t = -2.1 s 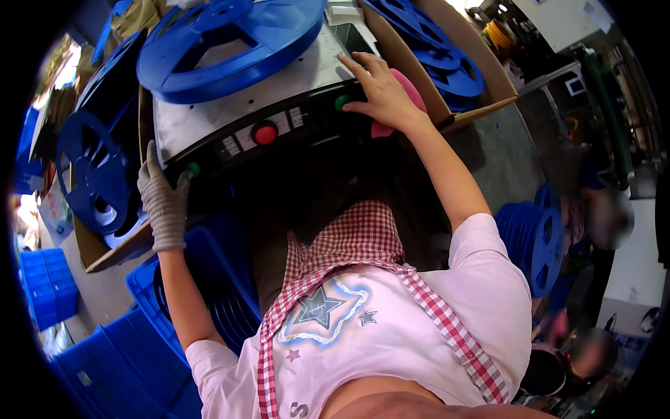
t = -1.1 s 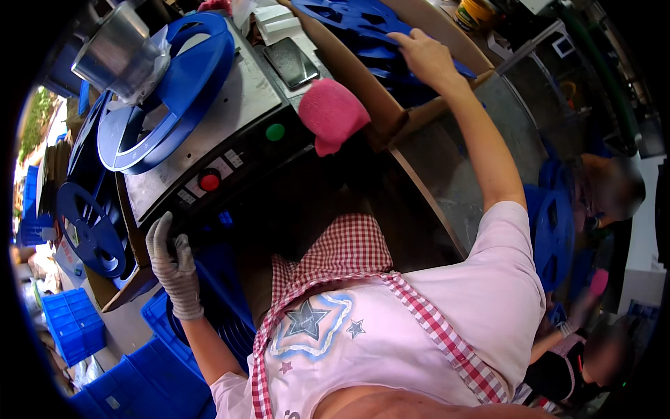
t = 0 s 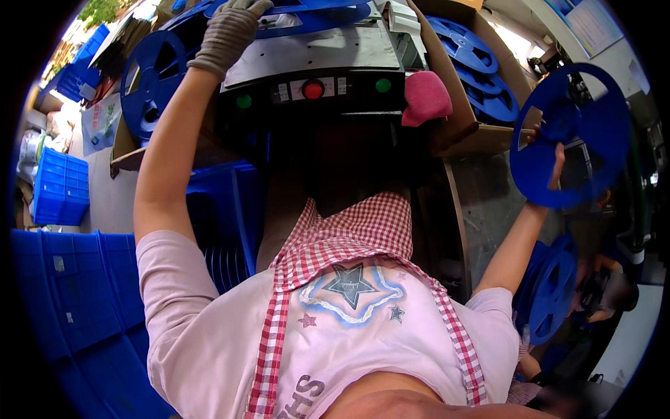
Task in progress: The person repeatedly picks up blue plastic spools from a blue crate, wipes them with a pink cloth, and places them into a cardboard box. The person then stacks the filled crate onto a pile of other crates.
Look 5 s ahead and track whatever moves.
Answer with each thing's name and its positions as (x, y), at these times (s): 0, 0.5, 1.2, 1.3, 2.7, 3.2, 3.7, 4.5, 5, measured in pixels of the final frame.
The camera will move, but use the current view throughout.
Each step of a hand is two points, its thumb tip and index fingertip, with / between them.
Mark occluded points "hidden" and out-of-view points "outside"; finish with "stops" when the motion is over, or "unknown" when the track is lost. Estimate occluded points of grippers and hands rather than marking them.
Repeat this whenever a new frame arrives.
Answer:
blue plastic spool: (293, 10) (130, 220) (178, 204) (192, 195) hidden hidden hidden hidden hidden
blue spool half with hub: (568, 131) (521, 144) (515, 118) (521, 115) (401, 118) (429, 117) (420, 118) (367, 12) (369, 21)
blue spool half disc: (155, 82) (155, 82) (155, 82) (155, 82) (313, 106) (364, 115) (359, 116) (366, 26) (368, 35)
left hand: (250, 16)/(266, 3) (102, 244)/(96, 228) (156, 187)/(147, 179) (163, 123)/(146, 108) (355, 123)/(353, 98) (381, 132)/(359, 82) (382, 132)/(365, 92) (307, 30)/(310, 14) (289, 88)/(267, 51)
right hand: (560, 144)/(546, 125) (532, 172)/(504, 132) (525, 144)/(490, 112) (530, 145)/(498, 111) (385, 120)/(384, 82) (399, 121)/(399, 85) (394, 125)/(397, 88) (378, 10)/outside (433, 69)/(446, 28)

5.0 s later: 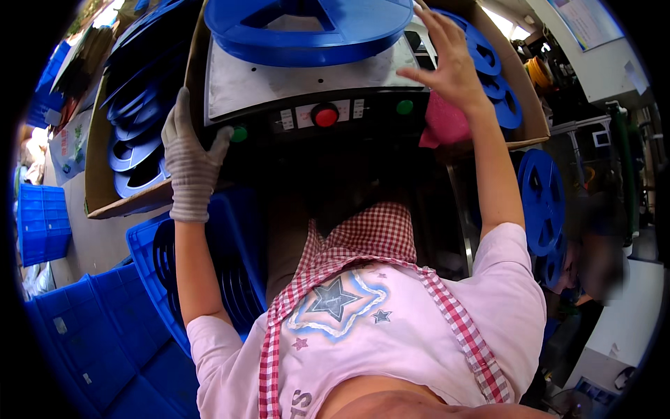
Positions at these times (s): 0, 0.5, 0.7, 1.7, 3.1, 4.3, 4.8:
blue spool half with hub: (309, 13) (309, 13) (309, 13) (309, 13) (212, 285) hidden hidden
blue spool half disc: (309, 30) (309, 30) (309, 30) (309, 30) (205, 283) hidden hidden
blue spool half with hub: hidden (473, 43) (467, 46) (493, 97) (568, 150) (523, 165) (440, 149)
blue spool half disc: hidden hidden hidden hidden hidden (118, 89) (117, 212)
left hand: (222, 123)/(185, 86) (222, 165)/(198, 129) (221, 185)/(210, 148) (237, 139)/(237, 91) (179, 279)/(173, 277) (114, 92)/(113, 75) (124, 292)/(113, 269)
right hand: (399, 63)/(410, 8) (461, 54)/(467, 41) (453, 67)/(457, 53) (508, 109)/(506, 86) (517, 156)/(489, 120) (522, 234)/(497, 162) (465, 196)/(405, 163)

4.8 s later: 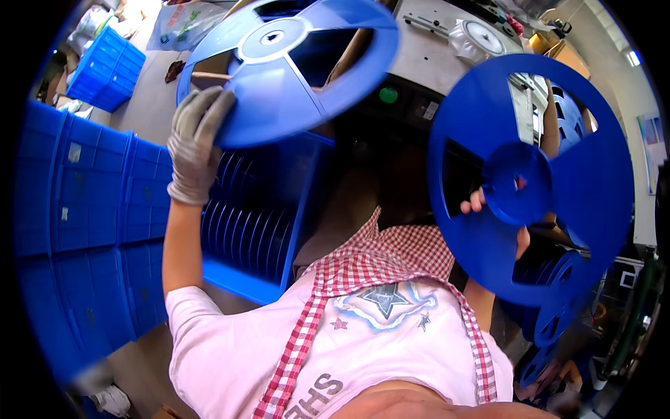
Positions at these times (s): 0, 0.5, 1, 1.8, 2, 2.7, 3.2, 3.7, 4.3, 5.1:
blue spool half with hub: (526, 183) (441, 154) (424, 158) (342, 138) (352, 140) (382, 127) (451, 40) (451, 39) (459, 47) (459, 47)
blue spool half disc: (281, 58) (447, 148) (429, 166) (418, 150) (429, 145) (389, 118) (455, 28) (453, 27) (460, 35) (460, 35)
left hand: (218, 117)/(234, 89) (396, 257)/(430, 224) (382, 184)/(418, 137) (377, 170)/(376, 137) (384, 167)/(380, 126) (381, 135)/(381, 100) (388, 18)/(399, 6) (371, 37)/(363, 17) (342, 102)/(342, 59) (414, 44)/(435, 28)
right hand: (526, 227)/(498, 181) (475, 161)/(431, 144) (455, 160)/(414, 142) (396, 155)/(398, 113) (395, 151)/(398, 110) (419, 154)/(432, 93) (471, 33)/(480, 18) (477, 33)/(489, 13) (535, 138)/(551, 122) (592, 193)/(594, 187)

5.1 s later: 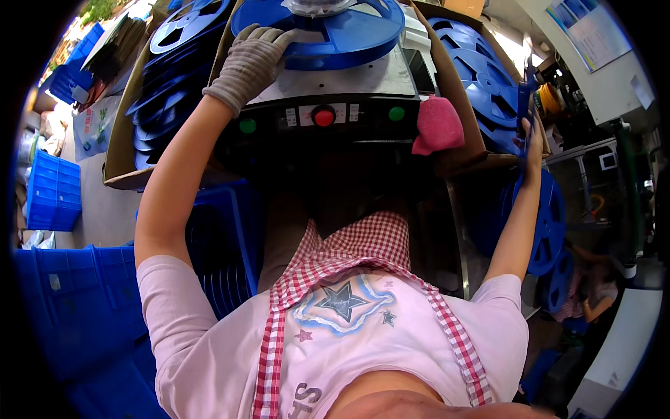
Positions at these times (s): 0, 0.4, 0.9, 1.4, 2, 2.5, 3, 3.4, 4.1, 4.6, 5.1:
blue spool half with hub: (319, 34) (316, 34) (129, 216) (200, 270) hidden hidden hidden hidden hidden hidden hidden
blue spool half disc: (318, 20) (314, 20) (117, 211) (192, 267) hidden hidden hidden hidden hidden hidden hidden
blue spool half with hub: (527, 113) (522, 184) (494, 189) (452, 173) (474, 173) (501, 205) (357, 156) (327, 170) (229, 197) (222, 212) (238, 203)
blue spool half disc: hidden hidden hidden hidden hidden (129, 96) (239, 173) (320, 170) (247, 187) (255, 191) (289, 189)
left hand: (277, 54)/(292, 30) (272, 42)/(291, 28) (96, 229)/(87, 208) (176, 256)/(169, 250) (135, 188)/(126, 172) (111, 110)/(118, 101) (208, 244)/(208, 227) (210, 173)/(220, 155) (261, 201)/(253, 180) (267, 204)/(249, 174) (271, 215)/(246, 171)
right hand: (522, 119)/(524, 111) (526, 222)/(499, 190) (503, 248)/(469, 200) (474, 232)/(431, 191) (486, 227)/(443, 182) (503, 273)/(470, 212) (383, 169)/(338, 165) (340, 166)/(309, 148) (281, 203)/(278, 159) (277, 207)/(272, 164) (281, 203)/(273, 163)

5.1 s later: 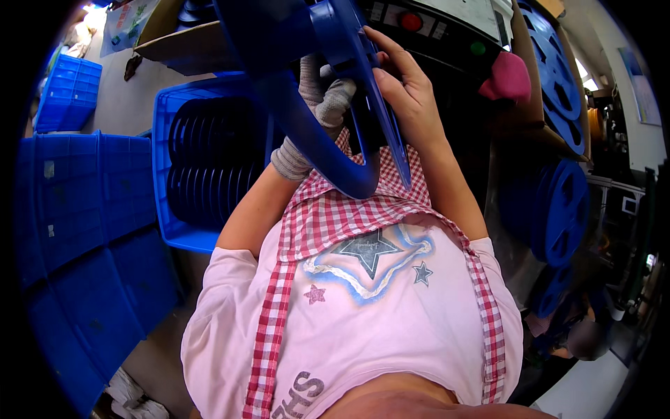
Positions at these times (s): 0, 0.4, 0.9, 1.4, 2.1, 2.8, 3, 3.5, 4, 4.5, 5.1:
blue spool half with hub: (298, 73) (310, 74) (353, 59) outside outside outside outside outside outside (123, 189) (208, 192)
blue spool half disc: (375, 73) (394, 67) (370, 44) outside outside outside outside outside outside (109, 188) (199, 185)
blue spool half with hub: hidden hidden hidden hidden (561, 88) (561, 88) (558, 88) (630, 165) (621, 222) (555, 189) (491, 116)
left hand: (349, 89)/(327, 37) (355, 96)/(358, 77) (373, 69)/(374, 31) outside (311, 33)/outside (309, 18)/outside outside outside outside (89, 202)/(82, 181) (197, 159)/(193, 151)
right hand: (371, 75)/(369, 35) (372, 77)/(370, 34) (421, 77)/(430, 14) outside (488, 59)/(510, 18) (541, 77)/(558, 85) (547, 84)/(569, 96) (612, 174)/(593, 160) (601, 258)/(588, 203) (584, 240)/(562, 174) (558, 184)/(525, 121)

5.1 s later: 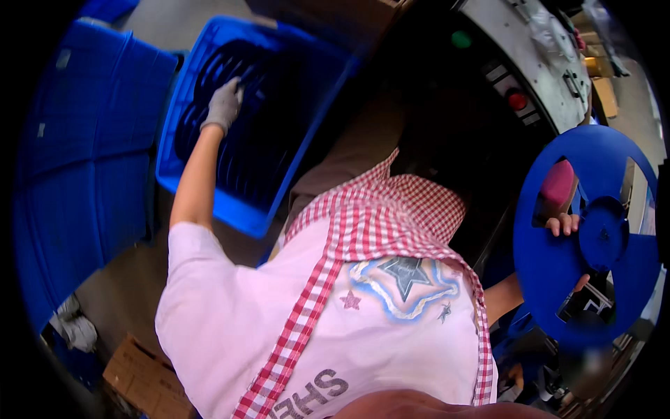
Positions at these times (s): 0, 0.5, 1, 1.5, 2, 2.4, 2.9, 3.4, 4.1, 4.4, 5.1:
blue spool half with hub: (595, 236) (603, 295) (588, 176) (546, 203) (495, 131) (492, 138) (507, 156) (481, 131) (563, 61) (558, 46) (562, 54)
blue spool half disc: hidden outside (582, 71) (544, 189) (523, 173) (526, 174) (536, 182) (516, 168) (572, 54) (566, 40) (569, 48)
left hand: (246, 77)/(245, 67) outside (505, 111)/(545, 80) (501, 184)/(540, 131) (482, 141)/(489, 102) (485, 149)/(493, 126) (505, 168)/(513, 107) (506, 187)/(521, 133) outside outside (473, 17)/outside
right hand: (584, 289)/(588, 229) (577, 320)/(592, 265) (556, 178)/(535, 131) (553, 178)/(537, 132) (523, 167)/(533, 123) (520, 164)/(533, 124) (515, 166)/(530, 125) (526, 183)/(547, 134) (583, 63)/(592, 55) (574, 42)/(580, 37) (589, 107)/(613, 93)

